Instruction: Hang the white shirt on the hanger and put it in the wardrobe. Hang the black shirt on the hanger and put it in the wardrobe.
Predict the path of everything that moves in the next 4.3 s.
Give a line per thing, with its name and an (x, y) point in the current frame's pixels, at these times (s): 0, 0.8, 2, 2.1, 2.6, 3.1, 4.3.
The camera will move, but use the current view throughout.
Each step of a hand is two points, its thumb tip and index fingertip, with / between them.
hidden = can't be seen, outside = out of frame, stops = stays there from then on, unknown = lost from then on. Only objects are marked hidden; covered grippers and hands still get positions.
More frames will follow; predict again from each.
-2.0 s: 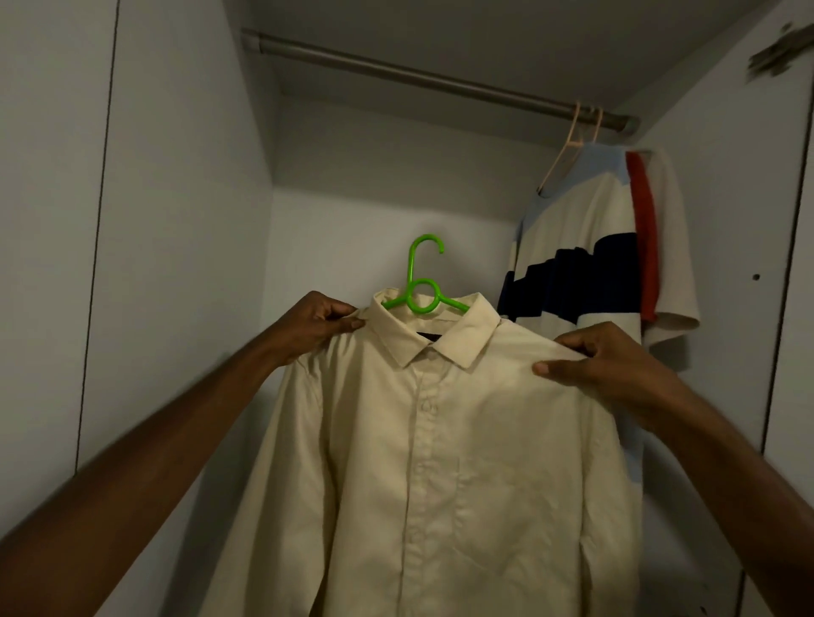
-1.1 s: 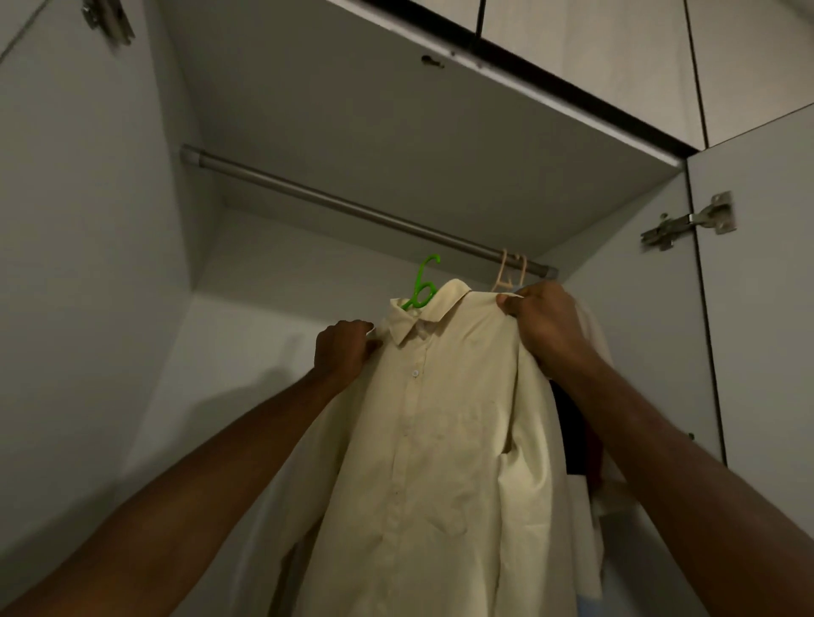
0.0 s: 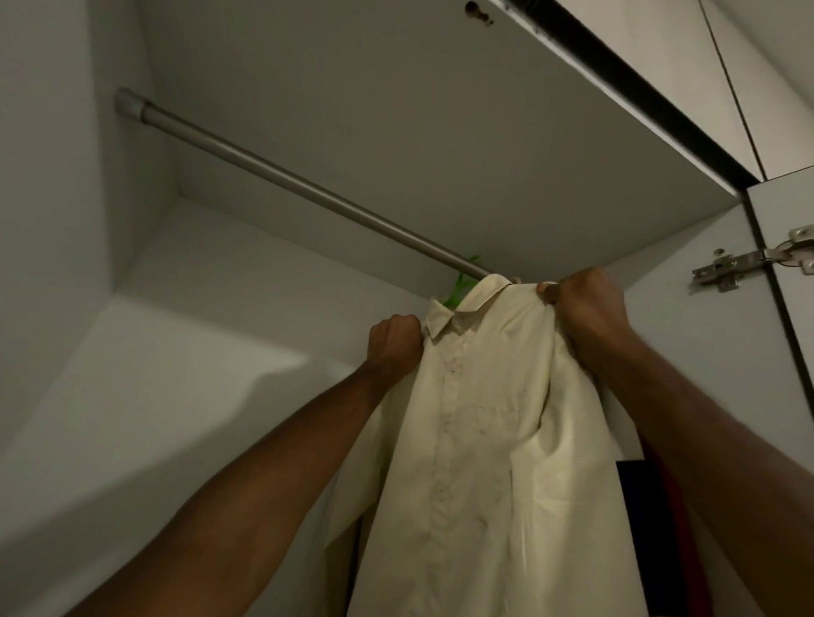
white long-sleeved shirt: (490, 471) (518, 500) outside outside outside outside hidden
green plastic hanger: (463, 286) (490, 299) (540, 296) (540, 296) (540, 296) hidden hidden
left hand: (412, 336)/(410, 343) (468, 337)/(468, 309) (338, 447)/(353, 383) (288, 487)/(307, 411) unknown
right hand: (544, 283)/(554, 303) (575, 299)/(578, 313) (511, 431)/(524, 379) (491, 467)/(507, 408) outside unknown

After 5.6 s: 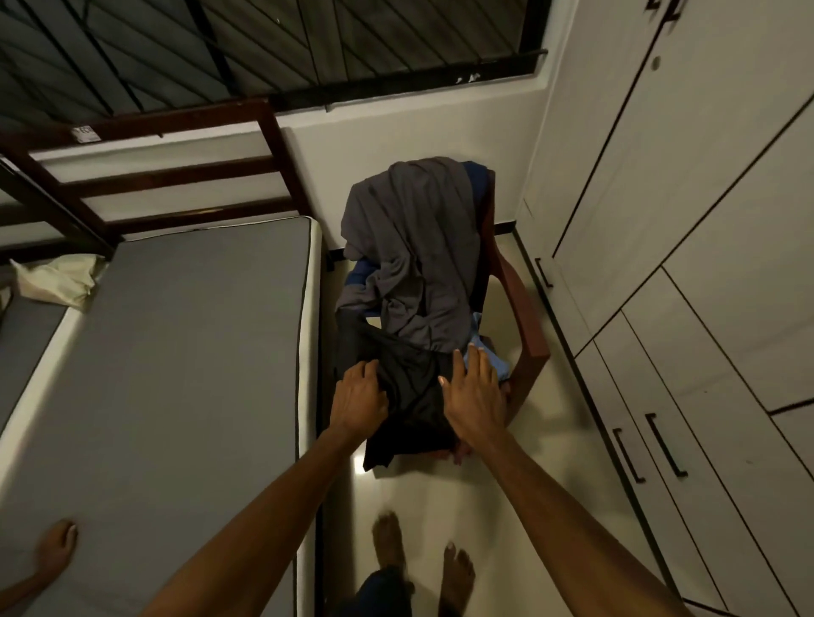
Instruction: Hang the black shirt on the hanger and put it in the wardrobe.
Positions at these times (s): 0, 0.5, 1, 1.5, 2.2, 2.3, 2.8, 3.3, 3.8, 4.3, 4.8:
black shirt: (407, 388) (394, 386) (393, 399) (405, 382) (486, 410) (520, 428) (657, 533) outside outside hidden hidden
left hand: (382, 392)/(372, 362) (372, 340)/(371, 317) (375, 328)/(371, 330) (409, 321)/(400, 333) (467, 367)/(478, 358) (500, 367)/(511, 357) (798, 405)/outside unknown
right hand: (440, 379)/(460, 359) (403, 360)/(414, 339) (397, 363)/(406, 361) (432, 351)/(432, 344) (524, 389)/(516, 373) (549, 398)/(543, 389) outside outside unknown

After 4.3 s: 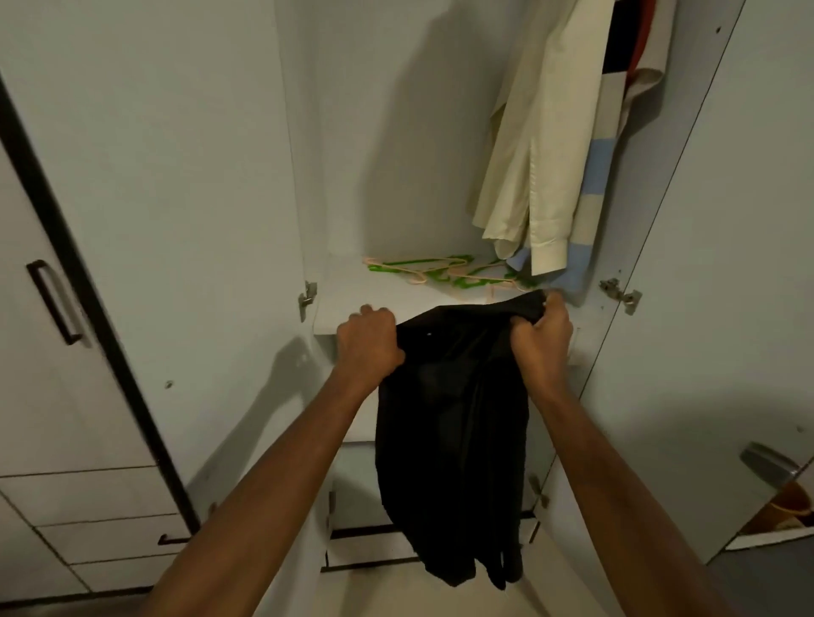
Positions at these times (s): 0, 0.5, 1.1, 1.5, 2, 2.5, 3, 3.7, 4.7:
black shirt: (452, 439) (462, 342) (431, 281) (413, 322) (415, 324) (421, 326) stops
peach plastic hanger: hidden hidden hidden (487, 284) (487, 284) (486, 280) (471, 258) (451, 276) (428, 199)
left hand: (393, 347)/(385, 332) (396, 242)/(398, 254) (392, 185)/(390, 191) (356, 266)/(355, 265) (375, 260)/(370, 280) stops
right hand: (521, 321)/(521, 301) (507, 235)/(506, 229) (473, 196)/(472, 198) (426, 271)/(429, 271) (442, 265)/(439, 272) (465, 282)/(465, 274) (451, 250)/(450, 249) (455, 279)/(440, 273) (439, 201)/(429, 201)

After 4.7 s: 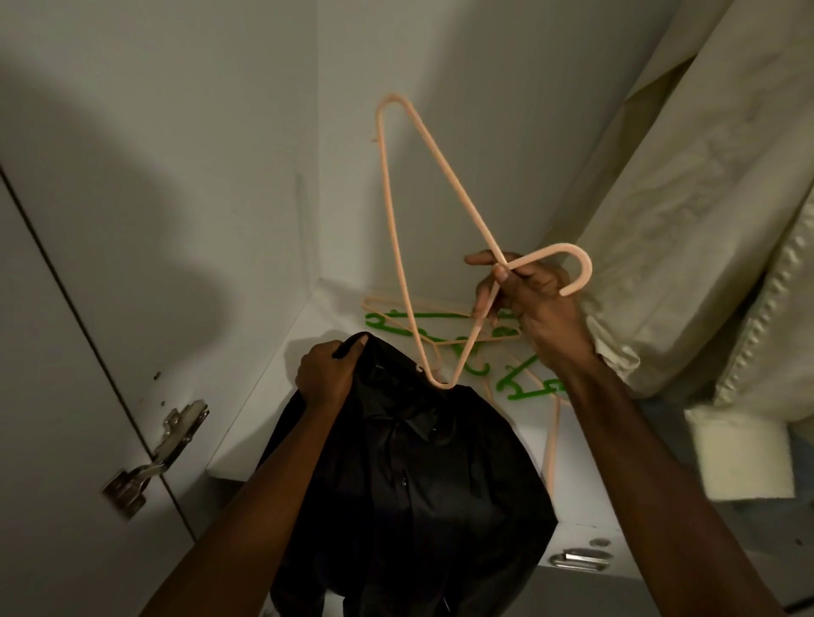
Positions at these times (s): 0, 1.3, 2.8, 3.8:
black shirt: (413, 490) (411, 465) (440, 476) (421, 506)
peach plastic hanger: (471, 254) (467, 329) (465, 336) (441, 388)
left hand: (364, 335)/(344, 372) (371, 300)/(380, 307) (406, 283)/(413, 285) (382, 365)/(388, 363)
right hand: (491, 270)/(469, 264) (484, 315)/(475, 333) (450, 337)/(445, 327) (466, 353)/(475, 345)

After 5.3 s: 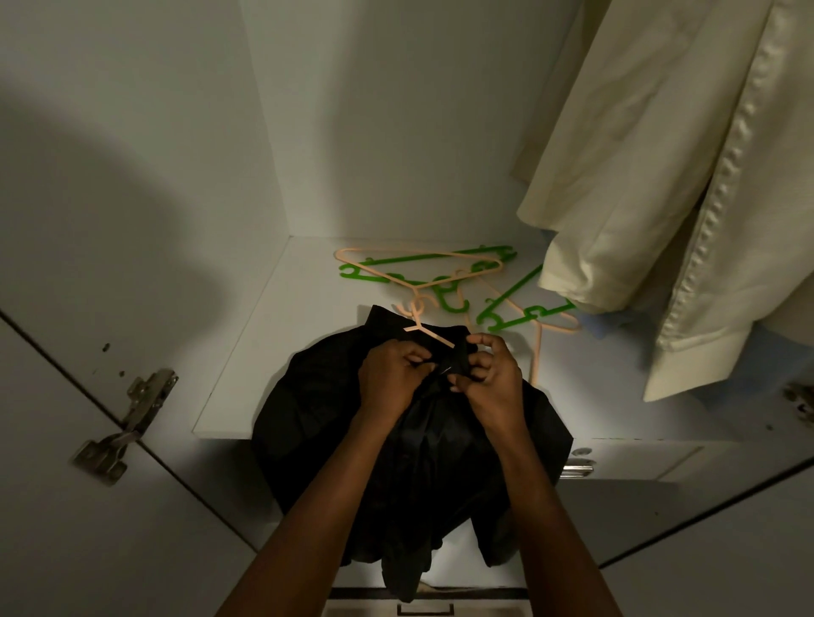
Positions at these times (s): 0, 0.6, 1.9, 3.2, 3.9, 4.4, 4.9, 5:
left hand: (433, 365)/(429, 358) (433, 356)/(429, 355) (422, 353)/(415, 350) (420, 357)/(419, 352) (418, 349)/(420, 344) (431, 350)/(422, 343) (422, 355)/(419, 342) (422, 359)/(421, 343)
right hand: (451, 382)/(468, 344) (456, 362)/(476, 343) (432, 346)/(438, 361) (426, 360)/(428, 365) (428, 362)/(419, 359) (425, 358)/(415, 355) (427, 364)/(415, 351) (429, 365)/(416, 354)

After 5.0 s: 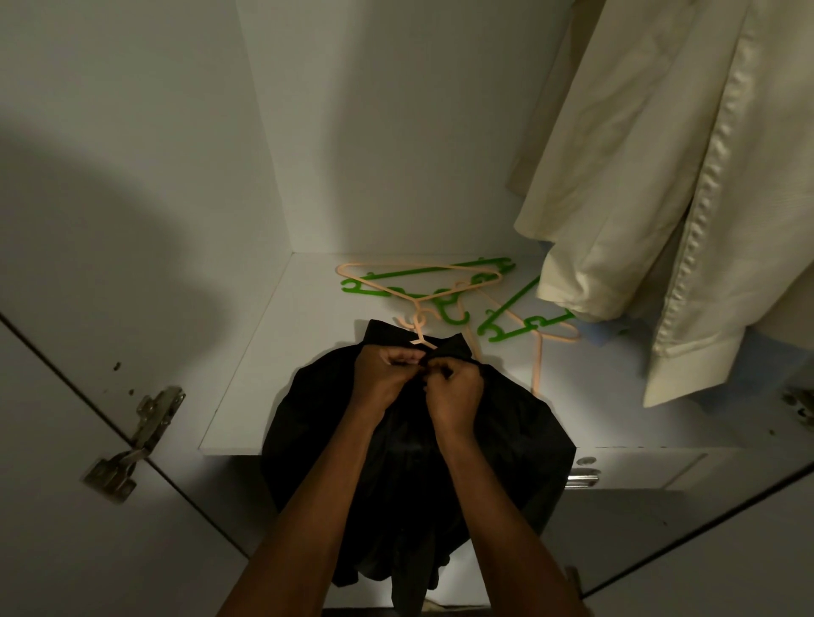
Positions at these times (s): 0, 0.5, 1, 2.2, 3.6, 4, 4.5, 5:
left hand: (425, 371)/(423, 355) (418, 369)/(421, 358) (418, 367)/(413, 360) (413, 371)/(410, 363) (402, 358)/(411, 366) (403, 361)/(408, 364) (410, 362)/(413, 342) (414, 341)/(410, 331)
right hand: (432, 377)/(419, 366) (433, 375)/(420, 367) (426, 370)/(421, 367) (429, 382)/(418, 371) (416, 369)/(412, 369) (418, 369)/(413, 369) (428, 366)/(423, 366) (433, 371)/(451, 355)

